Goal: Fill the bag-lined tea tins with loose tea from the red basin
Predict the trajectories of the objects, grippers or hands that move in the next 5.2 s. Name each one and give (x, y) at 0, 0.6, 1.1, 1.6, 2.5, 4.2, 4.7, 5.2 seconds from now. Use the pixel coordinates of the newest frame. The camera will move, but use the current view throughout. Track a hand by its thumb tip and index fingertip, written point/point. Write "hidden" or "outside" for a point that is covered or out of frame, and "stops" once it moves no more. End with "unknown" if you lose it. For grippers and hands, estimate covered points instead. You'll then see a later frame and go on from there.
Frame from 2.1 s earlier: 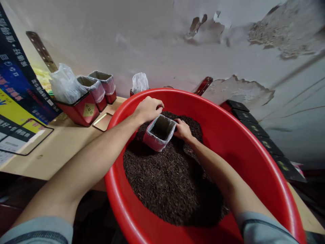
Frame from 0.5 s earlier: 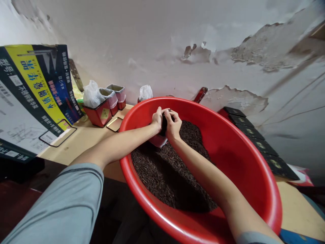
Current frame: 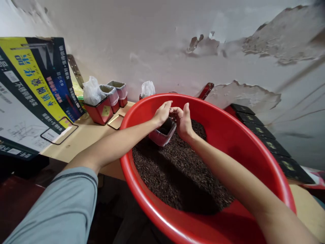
dark loose tea leaves: (178, 169) (178, 169) (178, 169) (178, 169) (171, 114) (175, 170) stops
left hand: (170, 100)/(173, 101) (165, 94)/(172, 100) (168, 93)/(173, 97) (171, 101)/(172, 101) (164, 101)/(174, 99) (166, 97)/(175, 101) (163, 107)/(168, 98) (172, 111)/(177, 108)
right hand: (187, 104)/(167, 114) (169, 122)/(166, 118) (176, 140)/(179, 131) (182, 133)/(182, 126) (169, 108)/(171, 105) (171, 102)/(168, 107) (166, 117)/(165, 107) (176, 128)/(181, 119)

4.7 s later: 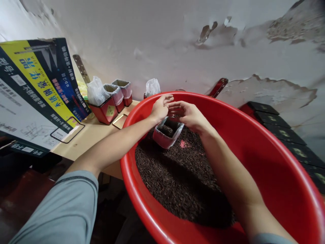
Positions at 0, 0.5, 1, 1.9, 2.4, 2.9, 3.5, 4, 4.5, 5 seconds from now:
dark loose tea leaves: (180, 178) (180, 178) (180, 178) (176, 113) (173, 119) (183, 173) (183, 173) (183, 173) (183, 173) (200, 116)
left hand: (168, 107)/(174, 97) (179, 112)/(184, 109) (178, 114)/(184, 112) (165, 97)/(176, 103) (165, 98)/(179, 101) (168, 93)/(179, 104) (172, 93)/(180, 104) (175, 93)/(181, 103) (174, 94)/(177, 100) (172, 97)/(176, 102)
right hand: (171, 119)/(170, 107) (183, 128)/(189, 119) (182, 135)/(182, 126) (175, 114)/(178, 105) (177, 111)/(176, 112) (182, 105)/(174, 122) (189, 115)/(183, 111) (187, 148)/(197, 134) (189, 135)/(187, 126) (194, 116)/(196, 113)

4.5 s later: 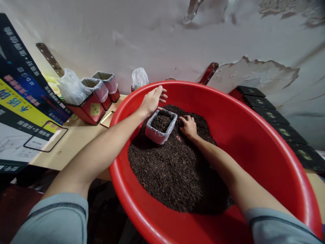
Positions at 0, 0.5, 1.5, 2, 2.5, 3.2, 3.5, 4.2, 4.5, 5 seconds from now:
dark loose tea leaves: (175, 166) (191, 106) (165, 112) (186, 169) (186, 169) (186, 169) (186, 169) (186, 169) (186, 169) (186, 110)
left hand: (162, 84)/(166, 91) (161, 88)/(165, 93) (158, 89)/(171, 89) (173, 105)/(177, 105) (172, 149)/(169, 124) (166, 146)/(169, 125) (166, 124)/(167, 124) (164, 125)/(159, 127) (183, 115)/(178, 117) (173, 98)/(174, 102)
right hand: (182, 126)/(179, 118) (185, 107)/(186, 103) (164, 104)/(164, 105) (180, 108)/(171, 113) (190, 145)/(184, 132) (187, 159)/(179, 145) (188, 159)/(180, 147) (198, 132)/(207, 127) (184, 116)/(201, 114) (182, 111)/(185, 107)

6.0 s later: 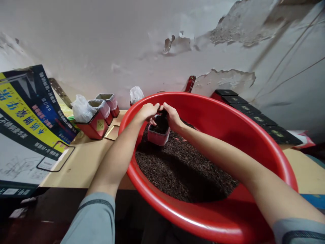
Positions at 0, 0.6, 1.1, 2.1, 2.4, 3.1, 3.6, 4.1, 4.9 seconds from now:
dark loose tea leaves: (161, 119) (188, 165) stops
left hand: (158, 104)/(156, 113) (165, 123)/(165, 119) (169, 117)/(163, 119) (152, 114)/(152, 118) (176, 121)/(168, 111) (171, 111)/(170, 104) (178, 117)/(170, 107) (177, 114)/(170, 103) (157, 100)/(152, 96)
right hand: (163, 102)/(161, 111) (174, 132)/(180, 120) (173, 131)/(169, 124) (157, 116)/(160, 116) (185, 139)/(184, 128) (196, 167)/(187, 167) (195, 160)/(188, 164) (197, 162)/(189, 162) (182, 147)/(184, 148)

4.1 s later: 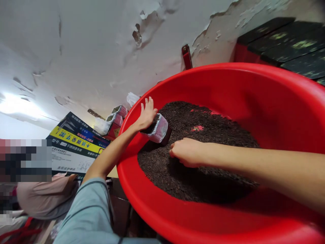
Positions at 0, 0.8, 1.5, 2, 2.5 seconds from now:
left hand: (159, 110)/(156, 98) (140, 103)/(140, 98) (133, 101)/(136, 97) (131, 100)/(134, 96) (162, 120)/(162, 109)
right hand: (183, 158)/(178, 158) (181, 140)/(187, 140) (141, 130)/(146, 126) (138, 129)/(142, 121) (170, 93)/(177, 82)

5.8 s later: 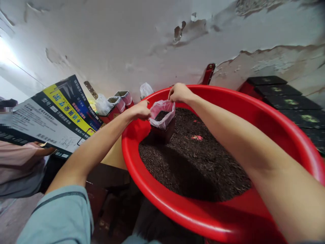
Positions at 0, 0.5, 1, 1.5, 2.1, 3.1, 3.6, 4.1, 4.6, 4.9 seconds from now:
red square tea tin: (164, 129) (164, 129) (170, 129) (170, 129) (168, 130) (168, 130) (168, 130) (169, 130) (165, 130) (159, 131)
clear plastic liner bag: (162, 114) (162, 110) (167, 112) (172, 112) (170, 120) (165, 119) (169, 122) (166, 118) (169, 120) (171, 120)
left hand: (151, 117)/(150, 105) (147, 109)/(143, 95) unknown
right hand: (170, 102)/(169, 98) (178, 88)/(176, 83) (180, 135)/(172, 127) (180, 121)/(172, 107) (167, 121)/(164, 120) (170, 119)/(169, 118) (169, 118)/(170, 116) (167, 115)/(168, 116) (165, 116)/(166, 117) (169, 118)/(166, 117)

